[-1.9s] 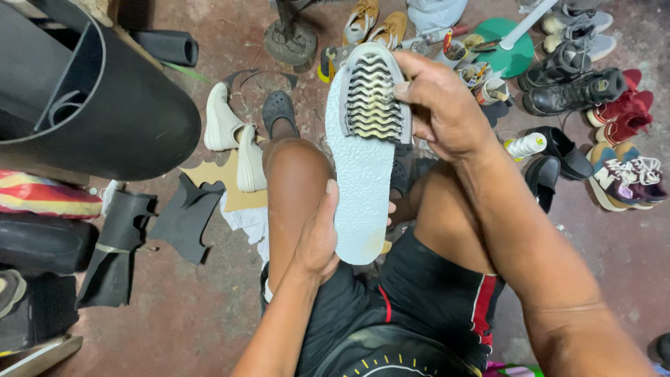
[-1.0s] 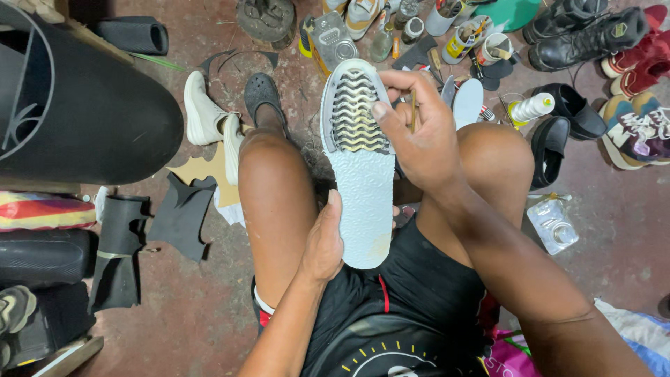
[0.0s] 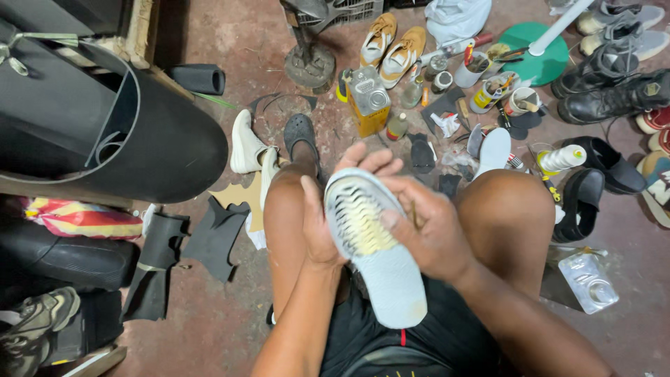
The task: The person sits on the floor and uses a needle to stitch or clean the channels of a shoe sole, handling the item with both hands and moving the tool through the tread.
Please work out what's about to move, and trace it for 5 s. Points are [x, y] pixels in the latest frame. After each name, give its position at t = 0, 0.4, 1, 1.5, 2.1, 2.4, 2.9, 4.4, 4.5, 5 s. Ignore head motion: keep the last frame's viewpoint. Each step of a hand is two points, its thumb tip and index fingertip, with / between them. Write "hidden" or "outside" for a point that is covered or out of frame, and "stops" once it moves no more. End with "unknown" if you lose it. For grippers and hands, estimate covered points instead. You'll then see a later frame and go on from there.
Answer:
light blue textured insole: [379, 251] [369, 268] [369, 264] [364, 263] [369, 263] [377, 296] [378, 300] [333, 228] [341, 224] [349, 198]
sole toe piece with wavy ribs: [361, 216] [360, 226] [354, 222] [349, 221] [354, 222] [374, 259] [374, 266] [307, 201] [317, 194] [324, 171]
sole heel piece with grid ribs: [448, 186] [448, 186] [448, 186] [448, 186] [448, 186] [448, 186] [448, 186] [448, 186] [448, 186] [449, 200]
thin wooden needle tool: [414, 216] hidden hidden hidden hidden hidden hidden [508, 238] [493, 240] hidden
left hand: [300, 178]/[366, 148] [319, 195]/[355, 182] [312, 192]/[337, 176] [304, 192]/[324, 174] [309, 191]/[334, 182] [313, 248]/[347, 216] [313, 254]/[352, 233] [313, 186]/[310, 160] [325, 178]/[320, 153] [318, 158]/[310, 141]
right hand: [384, 213]/[371, 187] [380, 222]/[374, 199] [372, 272]/[368, 192] [371, 254]/[372, 195] [374, 255]/[377, 198] [403, 285]/[409, 226] [402, 291]/[408, 231] [497, 234]/[493, 233] [480, 228]/[484, 228] [434, 216]/[459, 210]

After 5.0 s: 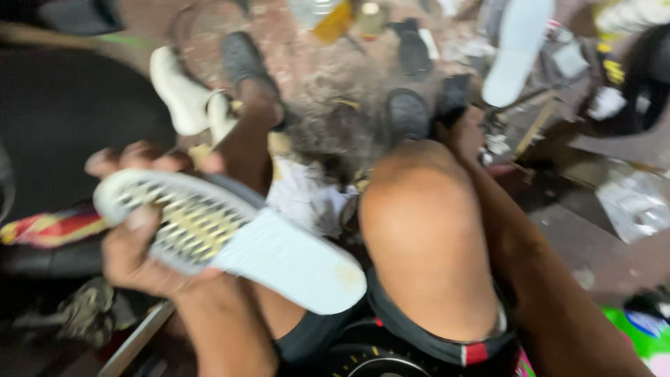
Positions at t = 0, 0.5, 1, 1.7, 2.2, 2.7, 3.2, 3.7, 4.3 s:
light blue textured insole: [239, 243] [237, 268] [251, 271] [234, 287] [237, 271] [227, 273] [236, 273] [236, 270] [238, 287]
sole toe piece with wavy ribs: [183, 220] [182, 240] [196, 239] [173, 256] [173, 241] [172, 249] [173, 266] [170, 269] [163, 307]
sole heel piece with grid ribs: [453, 99] [538, 83] [325, 298] [349, 285] [345, 279] [322, 274] [319, 278] [319, 275] [316, 285]
left hand: [160, 208]/[138, 180] [142, 241]/[114, 193] [158, 244]/[124, 192] [138, 260]/[103, 213] [137, 249]/[104, 204] [134, 253]/[105, 207] [136, 266]/[103, 227] [138, 270]/[105, 229] [133, 305]/[97, 278]
right hand: [435, 125]/[468, 109] [518, 145]/[542, 113] [357, 335]/[364, 286] [415, 279]/[364, 287] [379, 320]/[406, 268] [350, 304]/[373, 273] [337, 304]/[360, 271] [332, 306]/[360, 270] [361, 302]/[354, 252]

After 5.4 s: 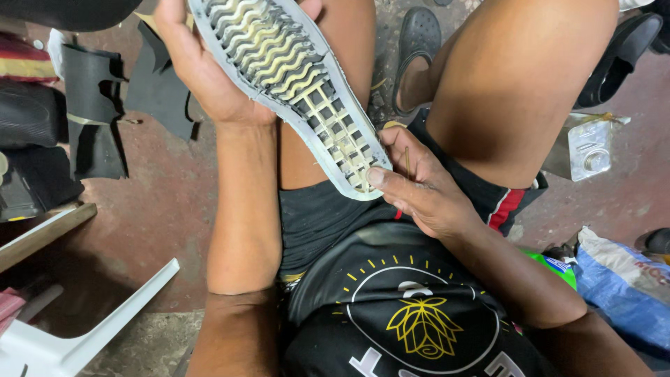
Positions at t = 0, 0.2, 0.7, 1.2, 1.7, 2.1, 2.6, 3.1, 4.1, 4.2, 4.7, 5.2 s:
light blue textured insole: hidden hidden hidden hidden [319, 106] [334, 133] [332, 138] [308, 120] hidden hidden [358, 22] hidden
sole toe piece with wavy ribs: [262, 44] [265, 41] [266, 43] [274, 46] [285, 47] [282, 85] [279, 120] [258, 59] outside outside outside [437, 9]
sole heel piece with grid ribs: [340, 136] [342, 141] [339, 138] [348, 145] [365, 157] [383, 179] [382, 186] [363, 174] [382, 104] [384, 105] [358, 103] [440, 146]
thin wooden needle tool: [407, 164] [407, 165] [406, 167] hidden hidden hidden hidden hidden hidden hidden [472, 185] [553, 200]
left hand: outside outside outside outside outside [179, 39]/outside [230, 117]/outside [197, 14]/outside [390, 118]/[358, 26] [389, 118]/[363, 23] [365, 117]/[348, 4] [443, 160]/[430, 80]
right hand: [373, 171]/[368, 149] [372, 175]/[365, 151] [367, 179]/[368, 152] [374, 176]/[369, 153] [385, 192]/[381, 167] [393, 205]/[386, 162] [388, 203]/[387, 166] [376, 198]/[371, 162] [401, 151]/[398, 131] [427, 146]/[402, 130] [441, 183]/[410, 183] [625, 148]/[537, 176]

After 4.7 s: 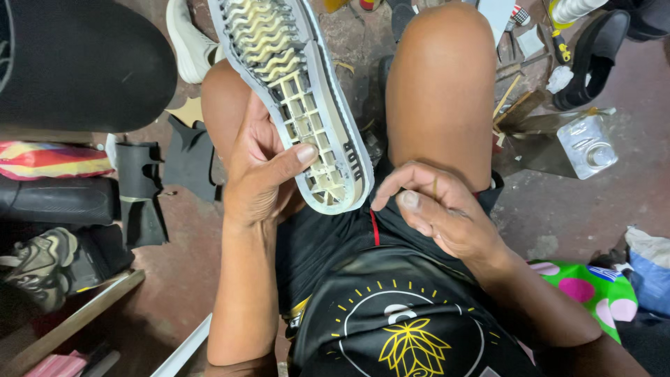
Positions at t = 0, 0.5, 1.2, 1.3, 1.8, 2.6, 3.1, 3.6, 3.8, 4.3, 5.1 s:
light blue textured insole: [296, 84] hidden hidden hidden hidden [382, 123] [384, 122] hidden hidden hidden [389, 127]
sole toe piece with wavy ribs: [262, 31] [369, 55] [373, 83] [377, 82] [375, 84] [375, 82] [380, 80] [363, 77] [367, 85] [371, 74] [371, 84]
sole heel piece with grid ribs: [312, 141] [401, 161] [410, 182] [412, 184] [408, 184] [404, 177] [406, 177] [401, 176] [402, 173] [406, 176] [409, 173]
thin wooden needle tool: [435, 191] [521, 192] [507, 108] [500, 99] [471, 100] [465, 101] [462, 94] [454, 102] [455, 102] [464, 101] [454, 113]
left hand: [314, 153]/[292, 70] [404, 173]/[381, 109] [415, 191]/[326, 107] [415, 192]/[328, 111] [411, 195]/[331, 110] [408, 191]/[332, 108] [409, 191]/[336, 105] [404, 182]/[324, 105] [405, 180]/[323, 105] [405, 178]/[327, 98] [408, 182]/[353, 97]
right hand: [406, 193]/[383, 198] [575, 132]/[503, 172] [507, 111]/[480, 96] [499, 100]/[475, 87] [460, 98]/[443, 87] [460, 99]/[448, 88] [464, 106]/[455, 91] [448, 103]/[430, 87] [447, 104]/[433, 83] [460, 99]/[443, 84] [447, 112]/[440, 92]

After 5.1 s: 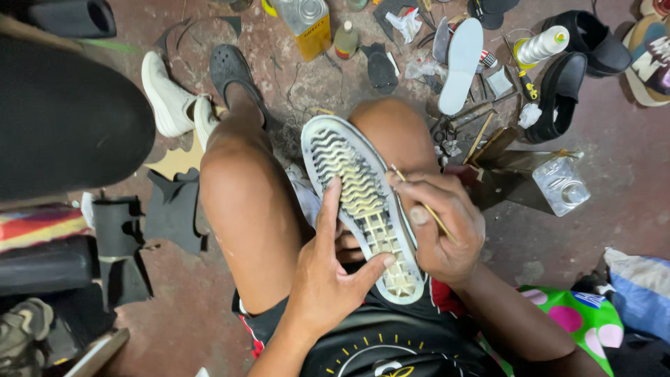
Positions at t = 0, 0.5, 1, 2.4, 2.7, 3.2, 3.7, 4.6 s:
light blue textured insole: [366, 209] [369, 209] [375, 212] [376, 200] stops
sole toe piece with wavy ribs: [345, 170] [348, 170] [353, 174] [357, 160] [357, 163] [357, 163] [371, 186] [369, 190]
sole heel piece with grid ribs: [389, 254] [391, 253] [395, 257] [398, 250] [398, 252] [397, 249] [396, 247] [393, 238]
thin wooden needle tool: [424, 204] [439, 189] [397, 136] [428, 234] [437, 254] [438, 261] [435, 286] [425, 290]
left hand: [390, 262]/[330, 181] [391, 261]/[333, 182] [395, 263]/[339, 181] [399, 254]/[339, 169] [397, 254]/[341, 170] [394, 251]/[338, 168] [400, 247]/[339, 169] [394, 240]/[337, 171]
right hand: [418, 204]/[409, 184] [432, 192]/[418, 172] [391, 139]/[383, 123] [435, 244]/[431, 238] [446, 267]/[446, 259] [446, 274]/[443, 269] [445, 296]/[439, 294] [432, 293]/[432, 292]

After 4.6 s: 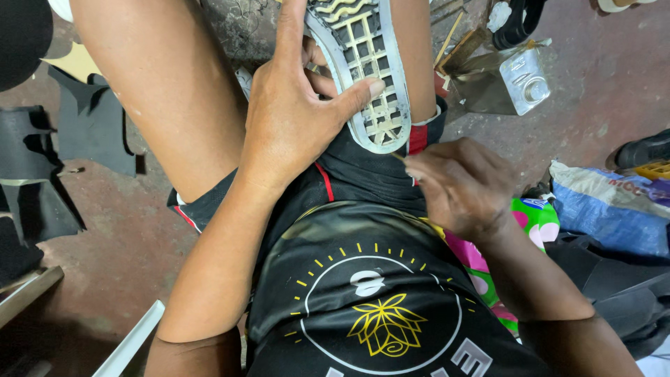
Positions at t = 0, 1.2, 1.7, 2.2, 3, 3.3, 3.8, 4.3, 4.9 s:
light blue textured insole: [354, 31] [336, 26] [335, 22] [325, 27] [328, 19] [313, 19] [327, 17] [332, 19] [335, 29]
sole toe piece with wavy ribs: [343, 8] [333, 2] outside outside outside outside outside outside [330, 3]
sole heel piece with grid ribs: [372, 84] [358, 77] [355, 68] [348, 115] [340, 68] [338, 79] [356, 75] [356, 70] [355, 78]
thin wooden needle tool: [404, 160] hidden hidden [305, 71] hidden hidden hidden hidden hidden
left hand: [372, 89]/outside [360, 83]/outside [362, 87]/outside [345, 82]/outside [342, 79]/outside [354, 78]/outside stops
right hand: [411, 165]/[413, 158] [386, 168]/[371, 161] [377, 163]/[352, 154] [315, 61]/[296, 56] [327, 88]/[323, 85] [375, 123]/[363, 127] [361, 139]/[342, 139] [369, 153]/[353, 142] [381, 166]/[370, 153]

